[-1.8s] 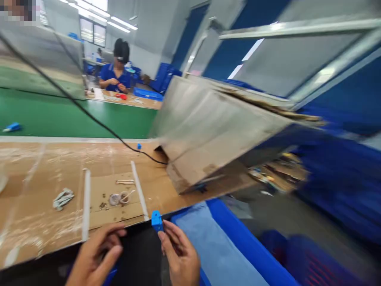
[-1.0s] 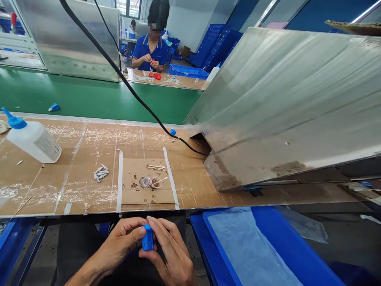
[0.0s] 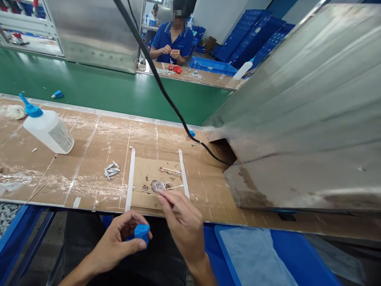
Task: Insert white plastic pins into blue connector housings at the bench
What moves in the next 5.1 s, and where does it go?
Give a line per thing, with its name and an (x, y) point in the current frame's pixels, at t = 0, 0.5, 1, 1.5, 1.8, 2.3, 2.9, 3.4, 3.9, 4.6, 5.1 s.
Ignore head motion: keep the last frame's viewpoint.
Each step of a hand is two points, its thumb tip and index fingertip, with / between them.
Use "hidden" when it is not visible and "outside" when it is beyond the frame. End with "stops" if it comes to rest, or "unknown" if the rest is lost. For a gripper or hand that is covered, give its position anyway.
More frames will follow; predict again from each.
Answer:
blue connector housing: (142, 233) (110, 225) (108, 218) (111, 219) (108, 215) (113, 214) (118, 219) (121, 215) (124, 213) (125, 213) (127, 211)
white plastic pin: hidden hidden (116, 169) (122, 183) (120, 191) (132, 206) (162, 201) (165, 185) (161, 184) (165, 185) (164, 184)
left hand: (149, 245)/(148, 229) (116, 231)/(114, 218) (112, 223)/(115, 212) (112, 215)/(117, 214) (101, 207)/(108, 214) (111, 208)/(121, 205) (117, 213)/(126, 213) (120, 209)/(128, 211) (123, 206)/(130, 209) (124, 206)/(131, 210) (126, 205)/(132, 208)
right hand: (161, 197)/(157, 191) (115, 166)/(113, 168) (117, 171)/(119, 168) (121, 187)/(123, 184) (124, 196)/(121, 190) (138, 211)/(133, 205) (169, 205)/(165, 200) (169, 187)/(163, 183) (168, 191)/(158, 184) (169, 188)/(166, 191) (165, 183)/(167, 190)

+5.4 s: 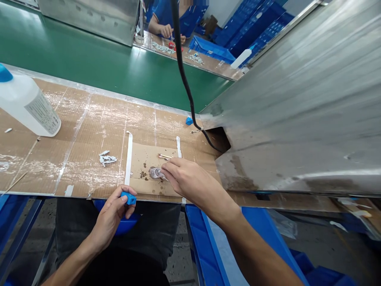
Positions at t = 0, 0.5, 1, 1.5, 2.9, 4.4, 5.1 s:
blue connector housing: (129, 199) (135, 187) (137, 189) (136, 193) (132, 236) (133, 267) (140, 227)
white plastic pin: (166, 171) (167, 171) (150, 192) (149, 194) (148, 241) (148, 271) (149, 225)
left hand: (128, 192)/(134, 195) (134, 182)/(142, 182) (136, 184)/(143, 185) (133, 192)/(139, 187) (132, 244)/(140, 229) (140, 282)/(136, 272) (143, 216)/(143, 230)
right hand: (164, 171)/(165, 176) (175, 172)/(170, 172) (159, 194)/(154, 192) (155, 195)/(152, 194) (150, 242)/(148, 239) (150, 278)/outside (146, 236)/(148, 222)

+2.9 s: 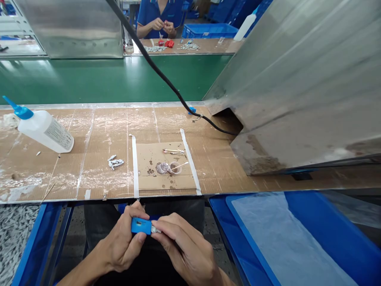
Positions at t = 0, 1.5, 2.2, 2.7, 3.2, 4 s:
blue connector housing: (141, 226) (148, 256) (151, 221) (152, 211) (150, 209) (161, 212)
white plastic pin: (155, 229) (160, 258) (160, 218) (153, 201) (153, 202) (159, 201)
left hand: (142, 233)/(148, 220) (154, 268)/(152, 261) (152, 210)/(155, 224) (150, 207)/(158, 211) (152, 208)/(154, 207) (164, 210)/(160, 214)
right hand: (158, 231)/(153, 226) (162, 263)/(161, 277) (158, 228)/(158, 215) (150, 218)/(150, 201) (148, 218)/(150, 204) (150, 208)/(152, 210)

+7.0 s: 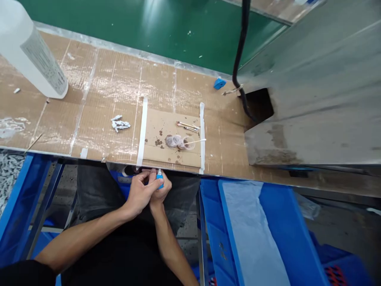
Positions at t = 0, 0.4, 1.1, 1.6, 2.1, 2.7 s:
blue connector housing: (160, 180) (160, 180) (161, 178) (165, 184) (164, 182) (139, 187)
white plastic pin: (160, 172) (159, 172) hidden hidden hidden (138, 178)
left hand: (164, 180)/(161, 179) (165, 179)/(160, 181) (163, 175)/(161, 178) (164, 175)/(162, 177) (165, 175)/(164, 176) (144, 184)/(139, 187)
right hand: (154, 171)/(151, 179) (154, 170)/(155, 182) (154, 169)/(155, 181) (157, 175)/(154, 185) (153, 172)/(156, 182) (163, 161)/(161, 159)

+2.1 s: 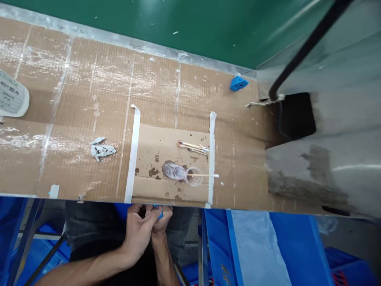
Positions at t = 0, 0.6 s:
blue connector housing: (158, 212) (128, 222)
left hand: (160, 207)/(158, 206) (133, 221)/(129, 220)
right hand: (146, 198)/(150, 207) (157, 186)/(156, 181)

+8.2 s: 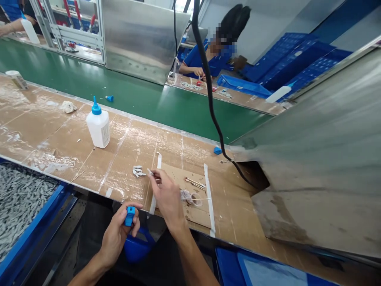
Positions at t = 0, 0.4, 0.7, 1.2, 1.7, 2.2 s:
blue connector housing: (130, 215) (150, 220) (161, 222) (163, 226) (158, 233) (166, 231)
white plastic pin: (150, 172) (174, 225) (183, 234) (184, 238) (182, 245) (180, 244)
left hand: (127, 206)/(139, 209) (148, 215)/(156, 220) (160, 218)/(166, 223) (173, 227)/(169, 231) (178, 237)/(167, 242) (165, 215)/(169, 232)
right hand: (151, 174)/(149, 173) (173, 232)/(175, 224) (184, 242)/(187, 235) (185, 246)/(188, 239) (182, 248)/(186, 246) (186, 255)/(188, 252)

